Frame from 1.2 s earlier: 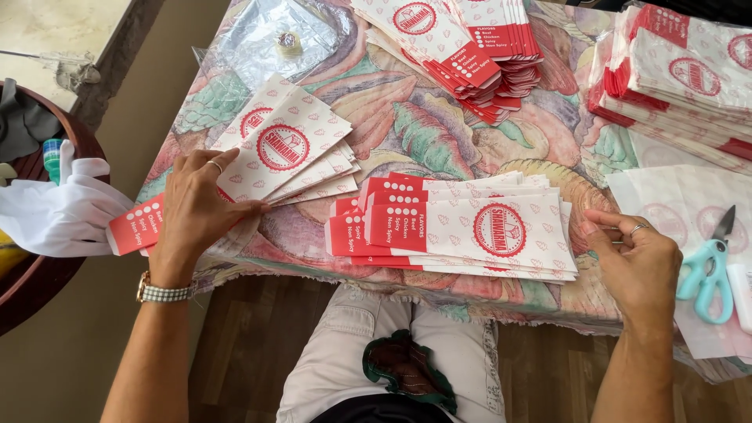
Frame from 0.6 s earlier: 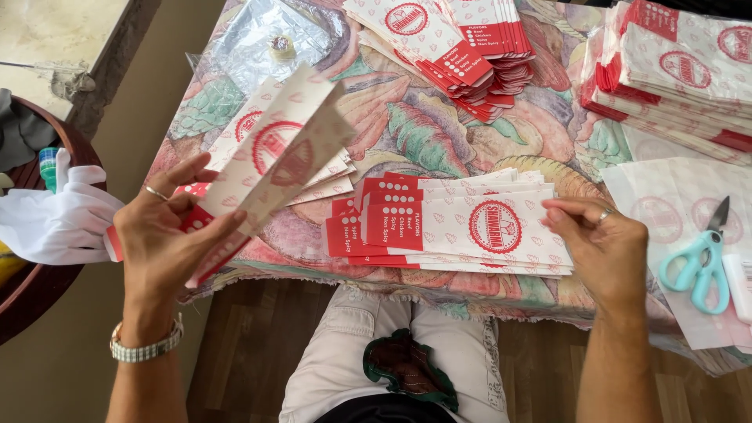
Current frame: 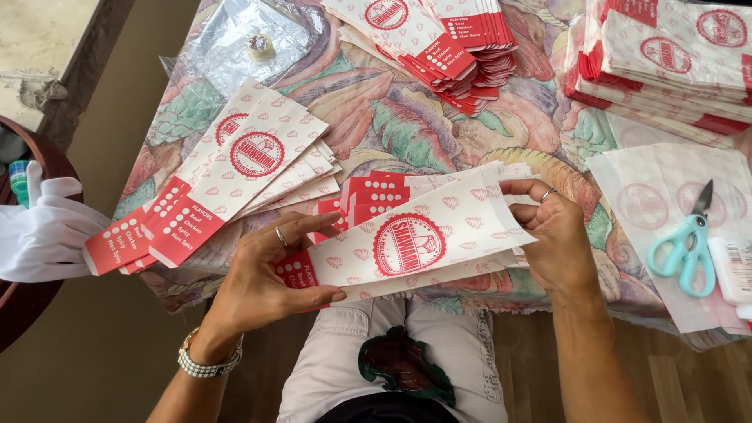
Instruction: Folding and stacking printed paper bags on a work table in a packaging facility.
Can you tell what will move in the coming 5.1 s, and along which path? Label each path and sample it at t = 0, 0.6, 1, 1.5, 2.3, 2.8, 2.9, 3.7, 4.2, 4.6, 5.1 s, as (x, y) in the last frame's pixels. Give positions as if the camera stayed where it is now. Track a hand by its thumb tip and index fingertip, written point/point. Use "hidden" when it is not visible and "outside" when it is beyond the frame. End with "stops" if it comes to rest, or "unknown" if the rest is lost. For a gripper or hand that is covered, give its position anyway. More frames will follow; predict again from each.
red and white shawarma paper bag: (402, 246) (228, 243) (406, 255) (362, 275) (436, 206) (434, 180) stops
red and white shawarma paper bag: hidden hidden hidden hidden (629, 245) (404, 236) (378, 240) (391, 241) (351, 255) (208, 233) (463, 213)
red and white shawarma paper bag: hidden hidden hidden hidden hidden (533, 216) (505, 216) hidden hidden hidden hidden
red and white shawarma paper bag: hidden hidden hidden hidden hidden hidden hidden hidden (463, 228) (449, 213) hidden
left hand: (345, 292)/(336, 218) (167, 320)/(144, 247) (346, 305)/(341, 227) (299, 316)/(294, 245) (420, 248)/(415, 174) (377, 280)/(380, 193) (351, 293)/(351, 200) (343, 285)/(346, 212) (315, 303)/(307, 218) (201, 304)/(172, 227) (379, 257)/(369, 165)
right hand: (488, 222)/(497, 193) (586, 194)/(581, 179) (482, 239)/(491, 214) (511, 226)/(506, 211) (715, 281)/(720, 235) (514, 205)/(528, 184) (525, 200)/(539, 183) (503, 227)/(503, 197) (551, 204)/(565, 213) (564, 199)/(562, 189) (561, 214)/(563, 198)

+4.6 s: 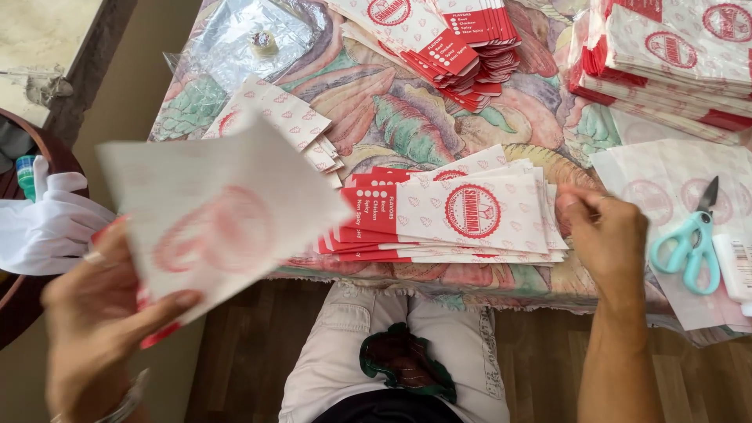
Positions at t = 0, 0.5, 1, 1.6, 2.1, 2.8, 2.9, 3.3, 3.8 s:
red and white shawarma paper bag: (211, 229) (465, 210) (442, 226) (456, 233) hidden hidden hidden hidden hidden
red and white shawarma paper bag: (268, 115) (268, 115) (247, 170) (361, 201) (409, 227) (420, 242) (415, 243) (244, 240) (256, 222)
left hand: (204, 300)/(176, 223) (381, 254)/(370, 162) (268, 205)/(221, 154) (328, 272)/(311, 170) (374, 269)/(371, 199) (384, 291)/(378, 212) (379, 294)/(372, 214) (216, 295)/(186, 229) (224, 268)/(192, 203)
right hand: (567, 197)/(565, 186) (564, 211)/(566, 195) (445, 256)/(443, 198) (525, 177)/(488, 161) (537, 186)/(508, 182) (513, 214)/(520, 195) (510, 220)/(518, 194) (573, 209)/(575, 193) (566, 204)/(573, 189)

